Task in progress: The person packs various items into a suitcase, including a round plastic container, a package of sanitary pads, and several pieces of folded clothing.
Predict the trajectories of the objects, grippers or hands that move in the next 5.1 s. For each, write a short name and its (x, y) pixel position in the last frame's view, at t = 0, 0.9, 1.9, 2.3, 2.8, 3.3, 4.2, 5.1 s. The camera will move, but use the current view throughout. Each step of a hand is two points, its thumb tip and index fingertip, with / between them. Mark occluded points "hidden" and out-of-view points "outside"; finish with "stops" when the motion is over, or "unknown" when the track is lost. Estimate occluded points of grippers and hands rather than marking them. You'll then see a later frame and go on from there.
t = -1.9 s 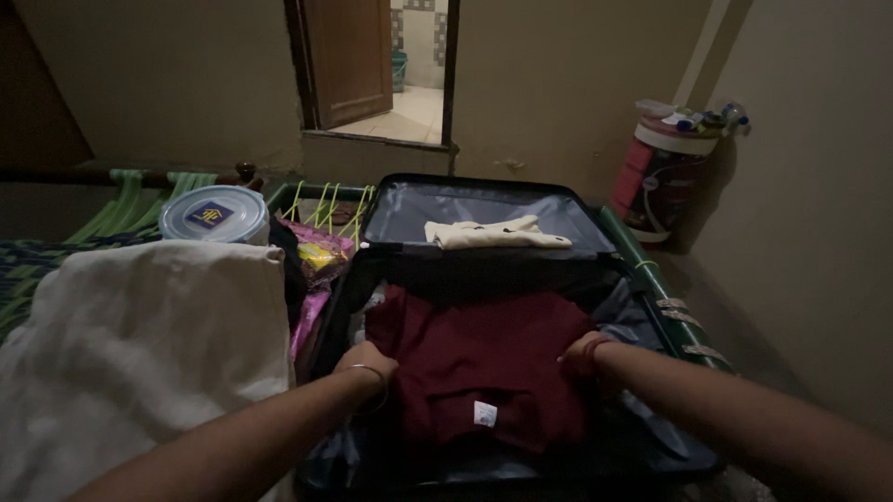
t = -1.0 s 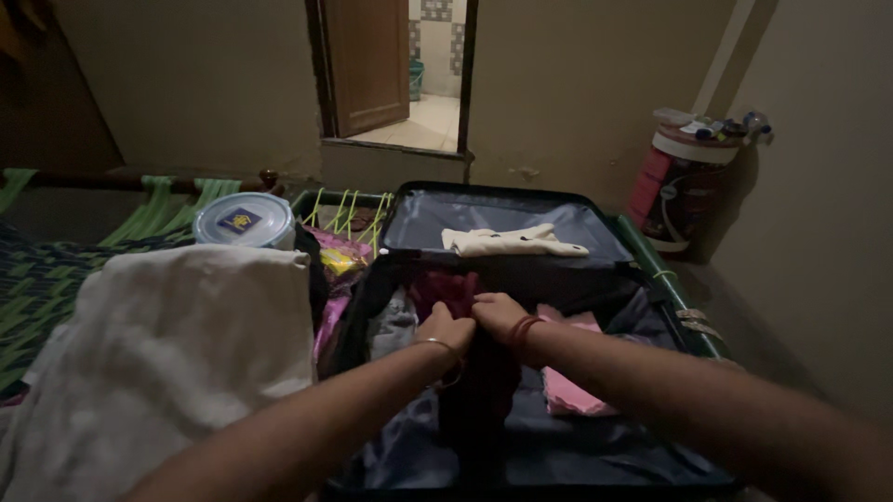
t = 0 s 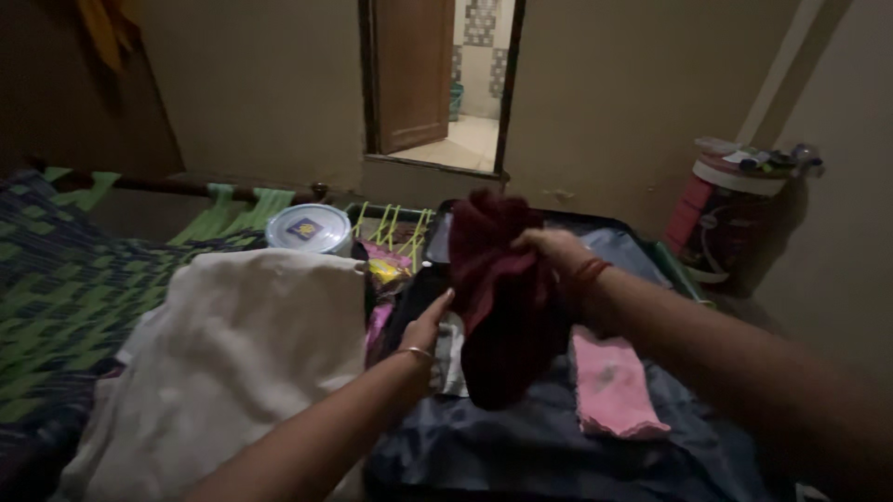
maroon sweater: (505, 296) (298, 248) (325, 259) stops
pink cloth: (611, 383) (611, 383) (611, 383) (611, 383) (610, 361) (613, 367) (568, 381) (566, 370)
left hand: (450, 294)/(463, 324) (268, 250)/(217, 237) (477, 276)/(470, 228) (533, 368)/(530, 331) (540, 378)/(538, 374) (534, 387)/(530, 375) (533, 386)/(530, 382) (532, 369)/(520, 362)
right hand: (516, 243)/(513, 255) (337, 237)/(373, 231) (475, 240)/(478, 213) (561, 331)/(563, 306) (573, 397)/(582, 338) (588, 394)/(597, 360) (584, 368)/(593, 351) (584, 343)/(577, 340)

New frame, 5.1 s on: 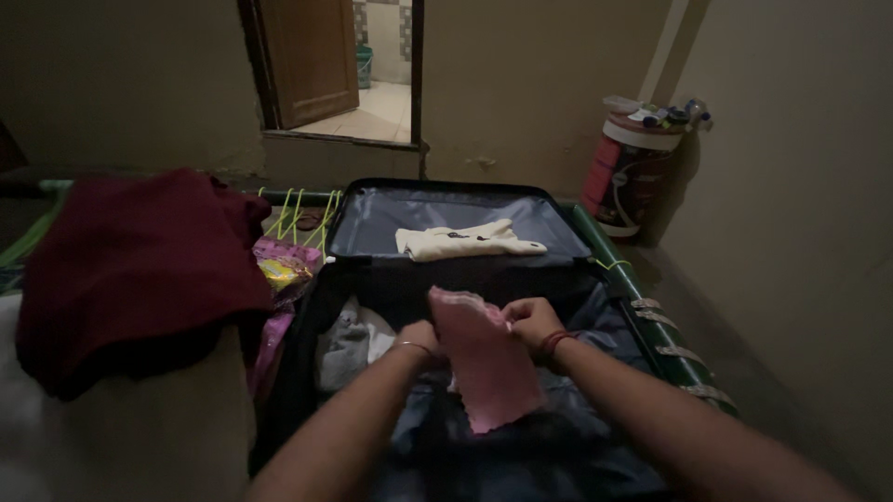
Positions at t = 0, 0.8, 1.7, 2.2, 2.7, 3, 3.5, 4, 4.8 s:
pink cloth: (486, 360) (493, 385) (352, 204) (124, 233) (110, 252) stops
gray socks: (482, 353) (482, 353) (482, 353) (482, 353) (482, 353) (464, 370) (452, 356) (428, 355) (417, 295)
left hand: (454, 356)/(441, 349) (458, 366)/(442, 339) (344, 190)/(315, 186) (82, 235)/outside (299, 244)/(277, 181) (385, 310)/(392, 262) (392, 359)/(382, 337) (436, 354)/(406, 343) (412, 295)/(407, 303)
right hand: (505, 323)/(497, 321) (492, 359)/(504, 340) (448, 261)/(438, 278) (438, 313)/(453, 325) (460, 340)/(465, 336) (474, 347)/(486, 338) (484, 347)/(496, 342) (457, 325)/(452, 316) (459, 276)/(433, 262)

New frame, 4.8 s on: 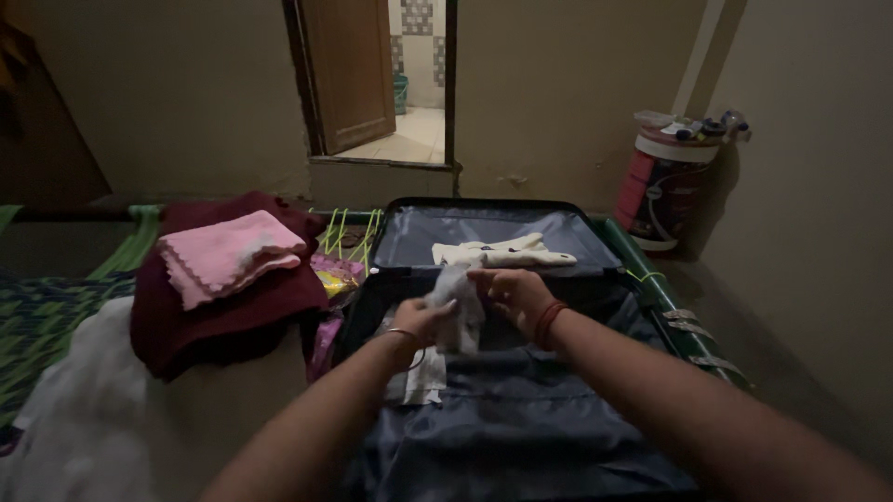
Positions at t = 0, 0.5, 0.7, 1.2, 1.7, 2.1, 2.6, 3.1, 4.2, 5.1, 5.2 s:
gray socks: (456, 304) (341, 162) (205, 157) (213, 239) stops
white and gray cloth: (421, 374) (421, 374) (421, 374) (421, 374) (421, 374) (410, 342) (407, 333) (452, 307) (219, 202) (189, 229) (189, 229)
left hand: (451, 305)/(447, 314) (347, 188)/(302, 162) (270, 200)/(204, 207) (300, 216)/(236, 150) (414, 391)/(411, 338) (415, 396)/(417, 349) (404, 351)/(407, 340) (437, 309)/(433, 296) (165, 187)/(91, 189) (388, 247)/(374, 200) (399, 266)/(393, 218)
right hand: (494, 287)/(470, 275) (502, 265)/(492, 276) (510, 274)/(506, 288) (501, 286)/(512, 294) (476, 327)/(486, 335) (482, 346)/(493, 349) (483, 350)/(489, 351) (475, 328)/(479, 333) (498, 340)/(502, 331) (493, 341)/(500, 325) (502, 330)/(510, 312)

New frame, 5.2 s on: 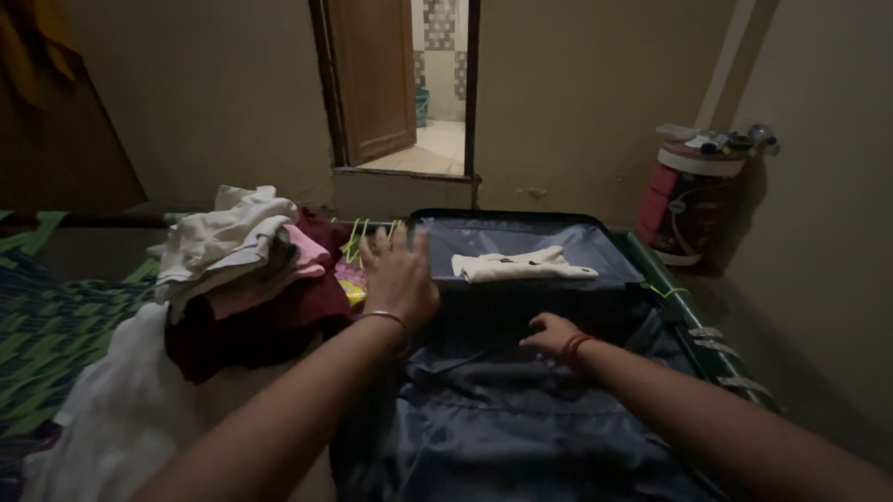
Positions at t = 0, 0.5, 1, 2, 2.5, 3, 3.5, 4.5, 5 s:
cream garment with dark toggles: (520, 265) (520, 265) (524, 263) (538, 281) (558, 287) (559, 244) (407, 157) (216, 256) (226, 251)
left hand: (423, 276)/(419, 228) (470, 299)/(473, 276) (490, 276)/(492, 277) (513, 299)/(515, 296) (565, 330)/(561, 330) (491, 243)/(491, 282) (359, 174)/(370, 172) (163, 242)/(161, 237) (213, 216)/(206, 206)
right hand: (523, 343)/(531, 325) (533, 386)/(546, 357) (531, 396)/(534, 362) (542, 318)/(521, 312) (593, 259)/(543, 252) (616, 196)/(584, 196) (479, 141)/(434, 137) (286, 294)/(266, 268) (363, 307)/(341, 306)

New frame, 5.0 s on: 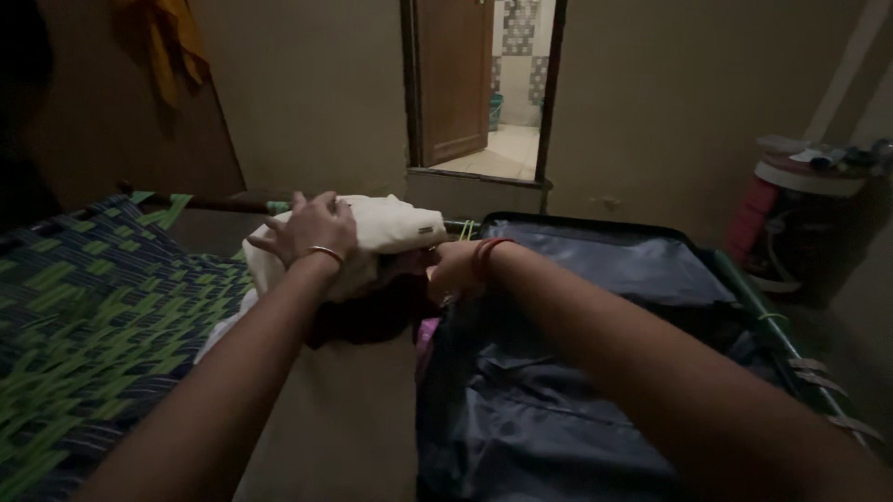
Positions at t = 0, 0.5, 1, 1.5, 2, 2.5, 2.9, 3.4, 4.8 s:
cream garment with dark toggles: (356, 237) (398, 242) stops
left hand: (348, 206)/(339, 197) (502, 234)/(498, 190) (567, 298)/(564, 256) (580, 302)/(564, 277) (546, 289)/(535, 272) (555, 297)/(542, 267) (583, 295)/(568, 274) (589, 289)/(570, 275) (625, 288)/(612, 301)
right hand: (464, 300)/(442, 297) (540, 294)/(528, 292) (622, 316)/(625, 288) (596, 300)/(597, 284) (550, 286)/(555, 287) (562, 284)/(570, 286) (593, 289)/(598, 280) (615, 279)/(619, 276) (712, 278)/(712, 283)

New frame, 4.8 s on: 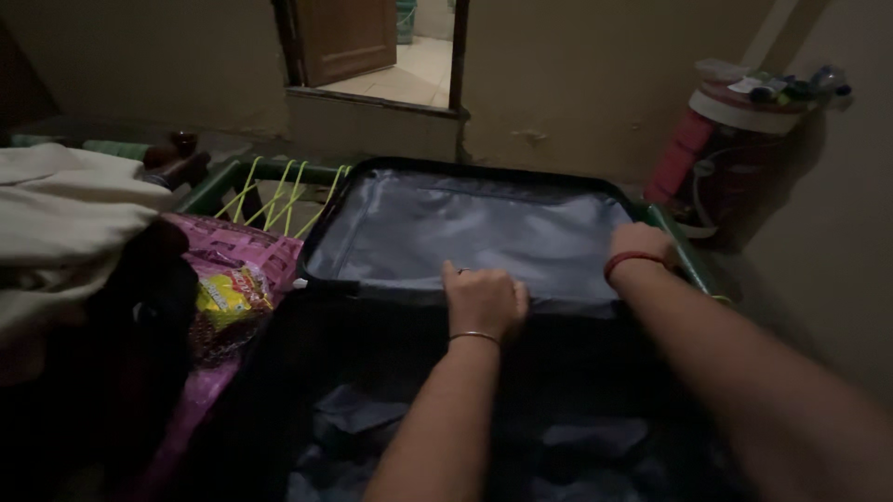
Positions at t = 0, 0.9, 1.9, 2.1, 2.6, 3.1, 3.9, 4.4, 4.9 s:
left hand: (516, 282)/(498, 300) (520, 281)/(501, 298) (590, 286)/(560, 294) (591, 287)/(560, 295) (579, 288)/(549, 298) (546, 286)/(518, 300) (543, 292)/(520, 299) (538, 290)/(507, 298) (524, 288)/(500, 246)
right hand: (632, 246)/(632, 251) (603, 236)/(600, 235) (609, 271)/(623, 263) (607, 267)/(624, 258) (602, 270)/(621, 258) (598, 267)/(623, 255) (626, 237)/(646, 222) (626, 279)/(633, 259) (597, 279)/(612, 266)

